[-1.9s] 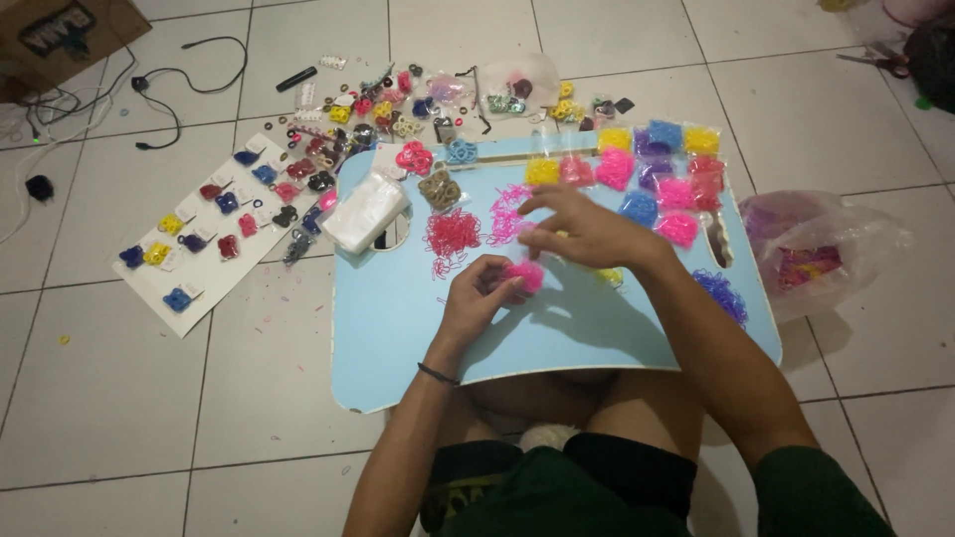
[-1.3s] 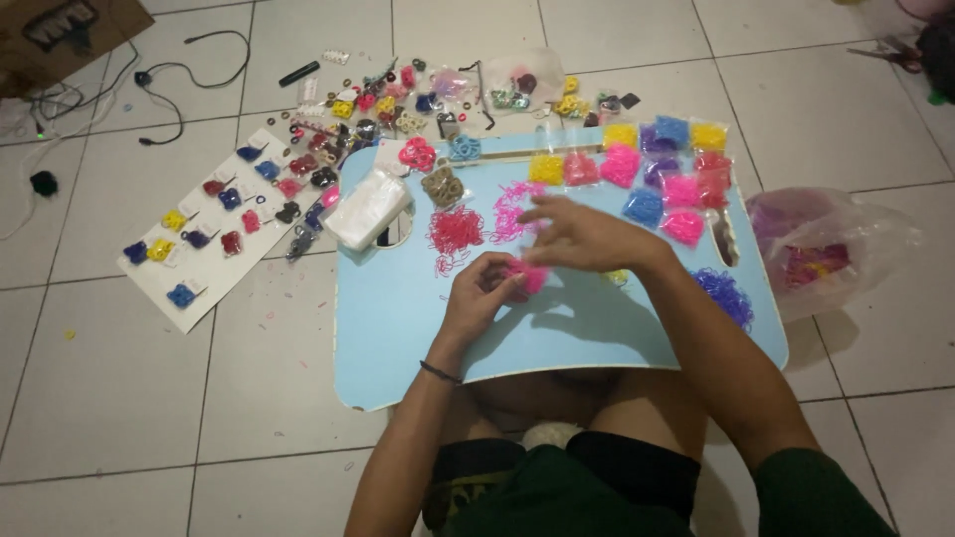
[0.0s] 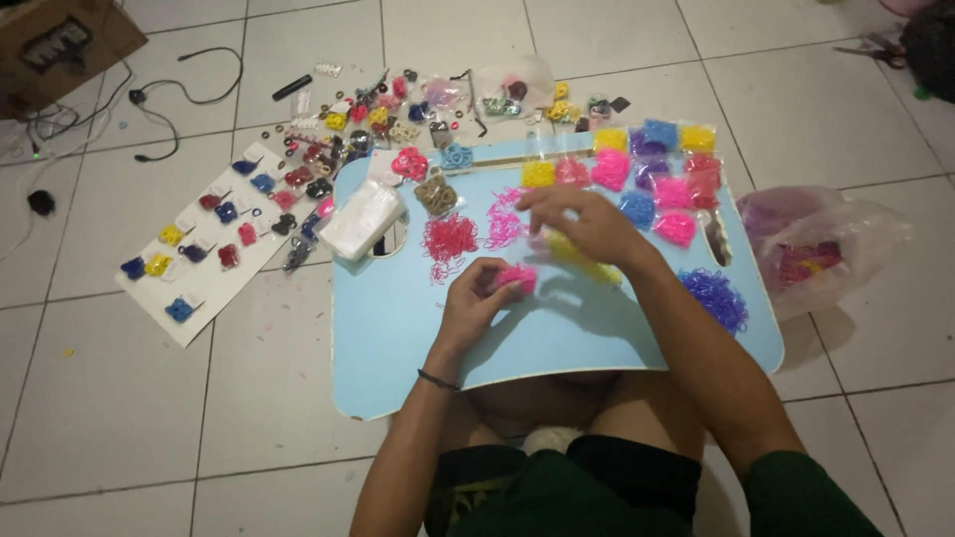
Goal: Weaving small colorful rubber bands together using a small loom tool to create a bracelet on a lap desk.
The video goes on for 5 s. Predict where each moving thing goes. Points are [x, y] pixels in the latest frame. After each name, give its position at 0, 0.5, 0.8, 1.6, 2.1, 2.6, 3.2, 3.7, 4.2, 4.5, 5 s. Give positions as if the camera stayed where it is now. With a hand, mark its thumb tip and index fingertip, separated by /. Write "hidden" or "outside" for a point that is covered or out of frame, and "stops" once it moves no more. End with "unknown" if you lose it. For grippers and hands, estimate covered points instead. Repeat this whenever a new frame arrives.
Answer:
small clear bag of pink rubber bands: [519, 279] [519, 281] [520, 279] [517, 277] [517, 277] [517, 284] [512, 281] [516, 276] [488, 262] stops
pile of loose pink rubber bands: [504, 219] [504, 219] [504, 219] [504, 219] [504, 219] [504, 219] [504, 219] [504, 219] [504, 219] [506, 226] [522, 228]
left hand: [523, 291]/[515, 268] [523, 291]/[517, 266] [523, 289]/[516, 264] [523, 289]/[517, 263] [521, 287]/[513, 260] [521, 290]/[515, 263] [518, 287]/[511, 259] [517, 287]/[508, 265] [489, 269]/[479, 258] stops
right hand: [535, 217]/[530, 234] [528, 228]/[532, 223] [538, 213]/[534, 205] [529, 246]/[540, 264] [522, 254]/[532, 266] [511, 278]/[521, 279] [520, 277]/[526, 281] [558, 178]/[558, 183] [545, 198]/[529, 193] [505, 213]/[497, 210] [549, 217]/[532, 212]

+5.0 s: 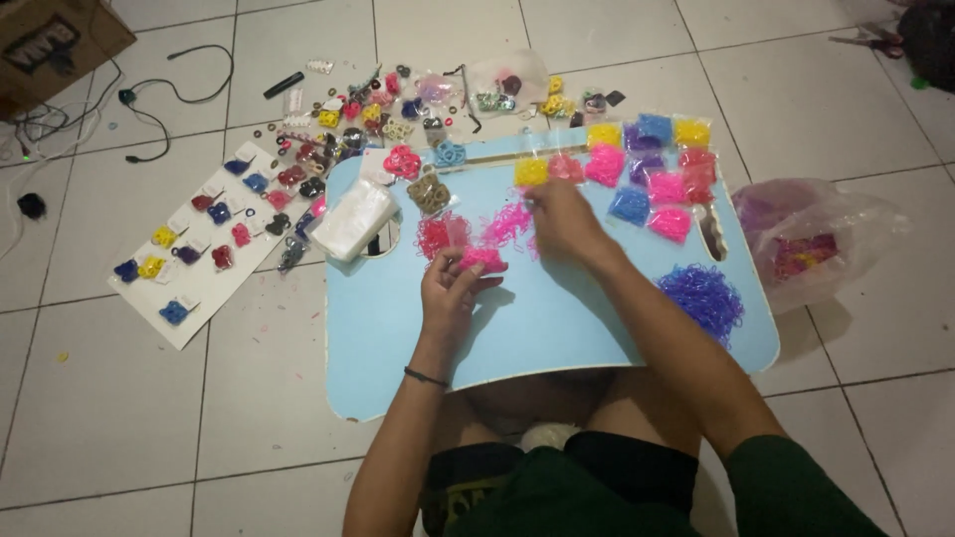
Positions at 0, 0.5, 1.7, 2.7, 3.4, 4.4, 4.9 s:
small clear bag of pink rubber bands: [479, 258] [478, 260] [482, 262] [496, 274] stops
left hand: [481, 266]/[471, 254] [482, 267]/[472, 255] [483, 269]/[472, 256] [499, 275]/[487, 260] stops
right hand: [539, 212]/[522, 207] [523, 210]/[505, 201] [523, 212]/[519, 207] [574, 205]/[569, 197] [552, 248]/[551, 238] [550, 251]/[554, 249] [557, 237]/[556, 234]

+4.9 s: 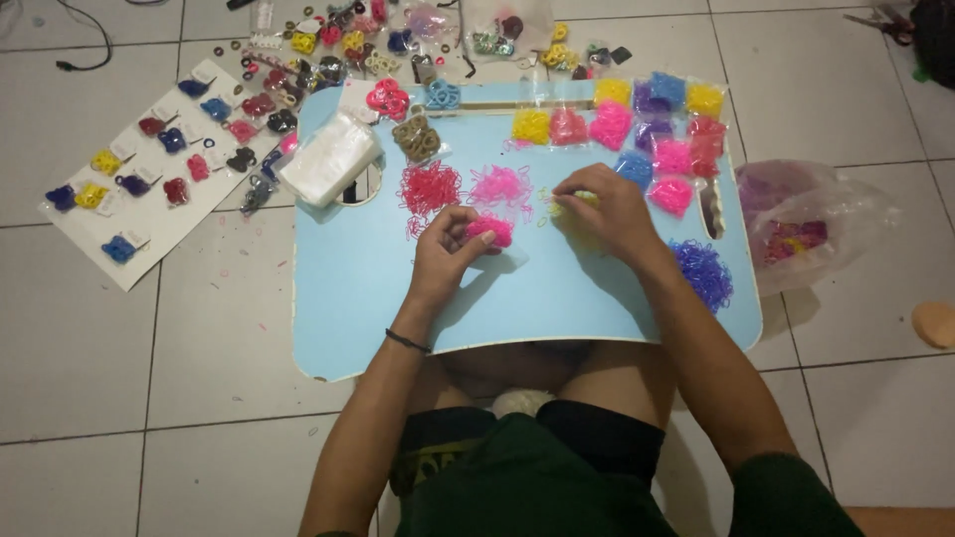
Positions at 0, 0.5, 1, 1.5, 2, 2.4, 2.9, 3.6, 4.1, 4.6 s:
pile of loose yellow rubber bands: [571, 221] [582, 223] [571, 218] [578, 225] [571, 222] [564, 220] [583, 221] [595, 210] [597, 211] [602, 225]
right hand: [561, 200]/[561, 197] [555, 169]/[545, 164] [552, 201]/[556, 195] [549, 187]/[553, 181] [542, 215]/[538, 207] [552, 218]/[551, 209] [596, 203]/[592, 195] [575, 229]/[580, 229] [591, 215]/[591, 214] [600, 201]/[599, 193]

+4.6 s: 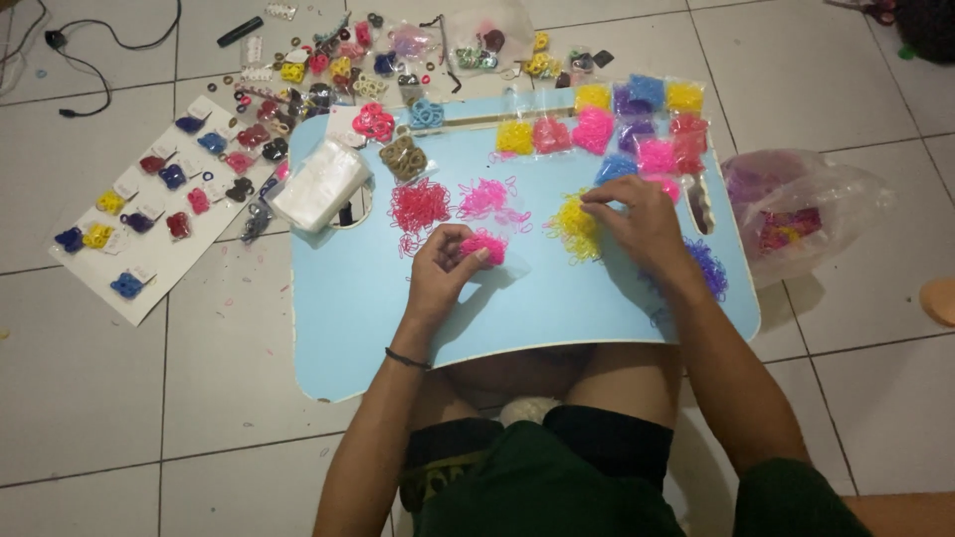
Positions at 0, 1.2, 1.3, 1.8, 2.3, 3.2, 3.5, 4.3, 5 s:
right hand: [586, 210]/[584, 203] [524, 191]/[519, 182] [522, 198]/[520, 189] [514, 198]/[523, 195] [594, 192]/[596, 191] [543, 210]/[550, 205] [548, 228]/[554, 222] [563, 218]/[560, 209] [496, 186]/[490, 184]

